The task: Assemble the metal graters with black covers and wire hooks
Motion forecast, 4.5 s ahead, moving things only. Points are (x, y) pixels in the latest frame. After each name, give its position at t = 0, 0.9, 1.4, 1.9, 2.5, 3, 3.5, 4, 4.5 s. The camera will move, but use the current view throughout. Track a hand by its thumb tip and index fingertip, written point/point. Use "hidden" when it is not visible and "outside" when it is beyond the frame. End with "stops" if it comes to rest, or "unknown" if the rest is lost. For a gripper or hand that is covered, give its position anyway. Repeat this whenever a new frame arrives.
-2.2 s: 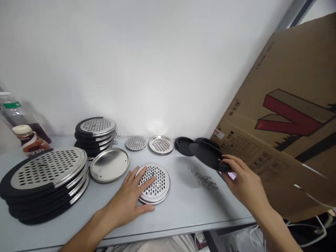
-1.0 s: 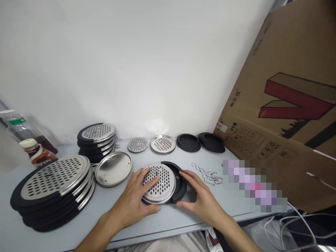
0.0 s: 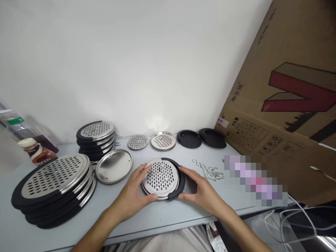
round perforated metal grater: (161, 178) (164, 179) (168, 168) hidden hidden hidden hidden hidden hidden
round black cover: (180, 178) (177, 186) (165, 174) (161, 180) (162, 182) (160, 182) (159, 183) (162, 183) (162, 186)
left hand: (154, 194)/(151, 166) (156, 192)/(152, 164) (149, 179)/(143, 158) (148, 177)/(147, 165) (148, 179)/(149, 171) (151, 176)/(148, 173) (148, 177)/(144, 171) (167, 164)/(167, 158) (199, 159)/(197, 155)
right hand: (180, 196)/(179, 168) (170, 206)/(171, 173) (180, 184)/(177, 174) (179, 173)/(176, 178) (179, 176)/(172, 170) (177, 174)/(174, 168) (227, 179)/(217, 171) (205, 170)/(202, 170) (215, 165)/(212, 160)

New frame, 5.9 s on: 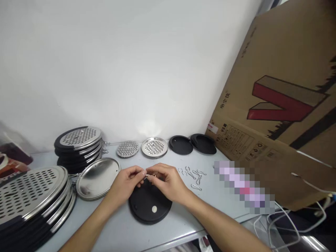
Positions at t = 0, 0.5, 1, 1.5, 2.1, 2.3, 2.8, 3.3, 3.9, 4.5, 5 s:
small wire hook: (149, 176) (151, 169) (150, 170) (150, 176) (150, 176) (149, 177) (151, 177) (149, 180) (149, 185) (148, 180) (151, 176)
left hand: (148, 171)/(147, 178) (148, 172)/(148, 169) (148, 173)/(149, 170) (147, 173)/(148, 170) (146, 176)/(152, 173) (147, 176)/(151, 173) (153, 182)/(154, 174) (153, 185)/(151, 178) (152, 188)/(157, 184) (147, 180)/(146, 179) (149, 174)/(150, 177)
right hand: (150, 176)/(145, 173) (158, 172)/(150, 169) (157, 171)/(150, 171) (152, 176)/(147, 181) (152, 176)/(149, 184) (151, 178)/(150, 186) (152, 177)/(157, 188) (152, 182)/(153, 193) (151, 186)/(154, 195) (153, 180)/(150, 188) (152, 176)/(152, 179)

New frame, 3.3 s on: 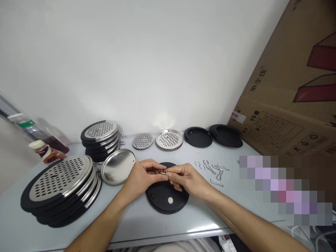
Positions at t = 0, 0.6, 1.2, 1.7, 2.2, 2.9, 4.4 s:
round black cover: (167, 190) (167, 190) (167, 190) (167, 190) (167, 190) (168, 197) (169, 198)
small wire hook: (164, 172) (164, 177) (163, 172) (165, 169) (170, 161) (173, 162) (166, 168)
left hand: (168, 177)/(166, 170) (167, 180)/(172, 177) (161, 172)/(161, 171) (163, 166)/(165, 169) (165, 161)/(171, 164) (164, 174)/(166, 167) (160, 172)/(168, 170)
right hand: (166, 174)/(169, 185) (166, 178)/(170, 188) (167, 173)/(165, 180) (166, 169)/(167, 171) (172, 160)/(169, 163) (173, 162)/(172, 161) (173, 171)/(162, 170)

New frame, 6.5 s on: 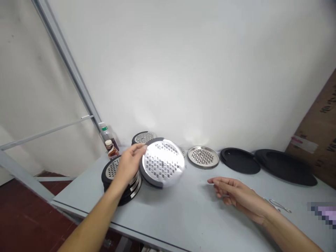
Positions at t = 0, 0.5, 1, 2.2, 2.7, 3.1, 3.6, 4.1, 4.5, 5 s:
round perforated metal grater: (164, 162) (124, 156) (121, 162) stops
round black cover: (147, 175) (110, 167) (108, 172) stops
plain round metal tray: (157, 171) (157, 171) (157, 171) (159, 165) (203, 195) (204, 198) (203, 198) (205, 201) (206, 197) (204, 195)
small spiked metal disc: (176, 153) (176, 153) (176, 153) (176, 153) (176, 153) (179, 151) (178, 152) (198, 179) (208, 202) (203, 196)
left hand: (148, 147)/(148, 146) (112, 154)/(114, 155) (110, 157)/(108, 162) (166, 172)/(165, 176) (215, 226)/(214, 231) (187, 164)/(182, 153) (181, 159)/(176, 151) (198, 191)/(194, 175) (209, 227)/(207, 200) (198, 227)/(203, 198)
right hand: (214, 181)/(210, 182) (211, 187)/(206, 188) (210, 189)/(206, 189) (214, 185)/(208, 187) (218, 181)/(214, 186) (219, 183)/(213, 185) (217, 184)/(213, 184) (219, 182)/(213, 183) (217, 186)/(212, 185) (217, 186)/(211, 188)

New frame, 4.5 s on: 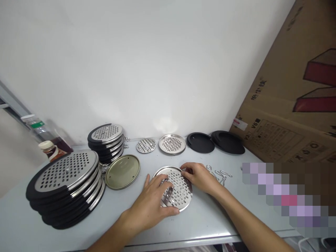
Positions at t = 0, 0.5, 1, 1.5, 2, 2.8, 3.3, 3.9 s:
plain round metal tray: (173, 189) (171, 189) (167, 190) (171, 191) (176, 189) (176, 198) stops
small spiked metal disc: (176, 191) (170, 188) (168, 188) (173, 191) (173, 191) (173, 191) (173, 191) hidden
round perforated metal grater: (172, 143) (172, 143) (172, 143) (173, 144) (173, 143) (178, 136) (177, 165) (171, 185)
left hand: (177, 213)/(175, 188) (167, 218)/(172, 187) (168, 207)/(168, 185) (171, 154)/(172, 153) (173, 153)/(174, 155) (174, 138)/(175, 139) (155, 160)/(158, 161) (156, 176)/(156, 176)
right hand: (184, 171)/(180, 171) (184, 171)/(179, 174) (183, 171)/(178, 175) (184, 172)/(178, 172) (184, 171)/(180, 172) (181, 163)/(178, 160) (198, 161)/(193, 151) (184, 173)/(182, 170)

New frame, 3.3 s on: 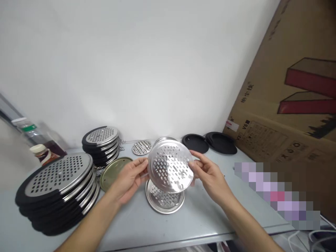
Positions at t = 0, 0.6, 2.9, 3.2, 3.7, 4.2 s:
round perforated metal grater: (171, 166) (166, 186) (159, 193) (159, 195) (158, 195) (158, 190)
round black cover: (220, 143) (220, 143) (224, 137) (216, 135) (195, 176) (189, 189)
left hand: (150, 161)/(152, 162) (151, 177)/(151, 177) (153, 210)/(160, 189) (153, 213)/(158, 189) (154, 219)/(157, 188) (152, 212)/(156, 186)
right hand: (191, 161)/(187, 152) (179, 174)/(177, 171) (220, 133)/(220, 128) (229, 126)/(225, 121) (203, 163)/(198, 155) (198, 176)/(195, 168)

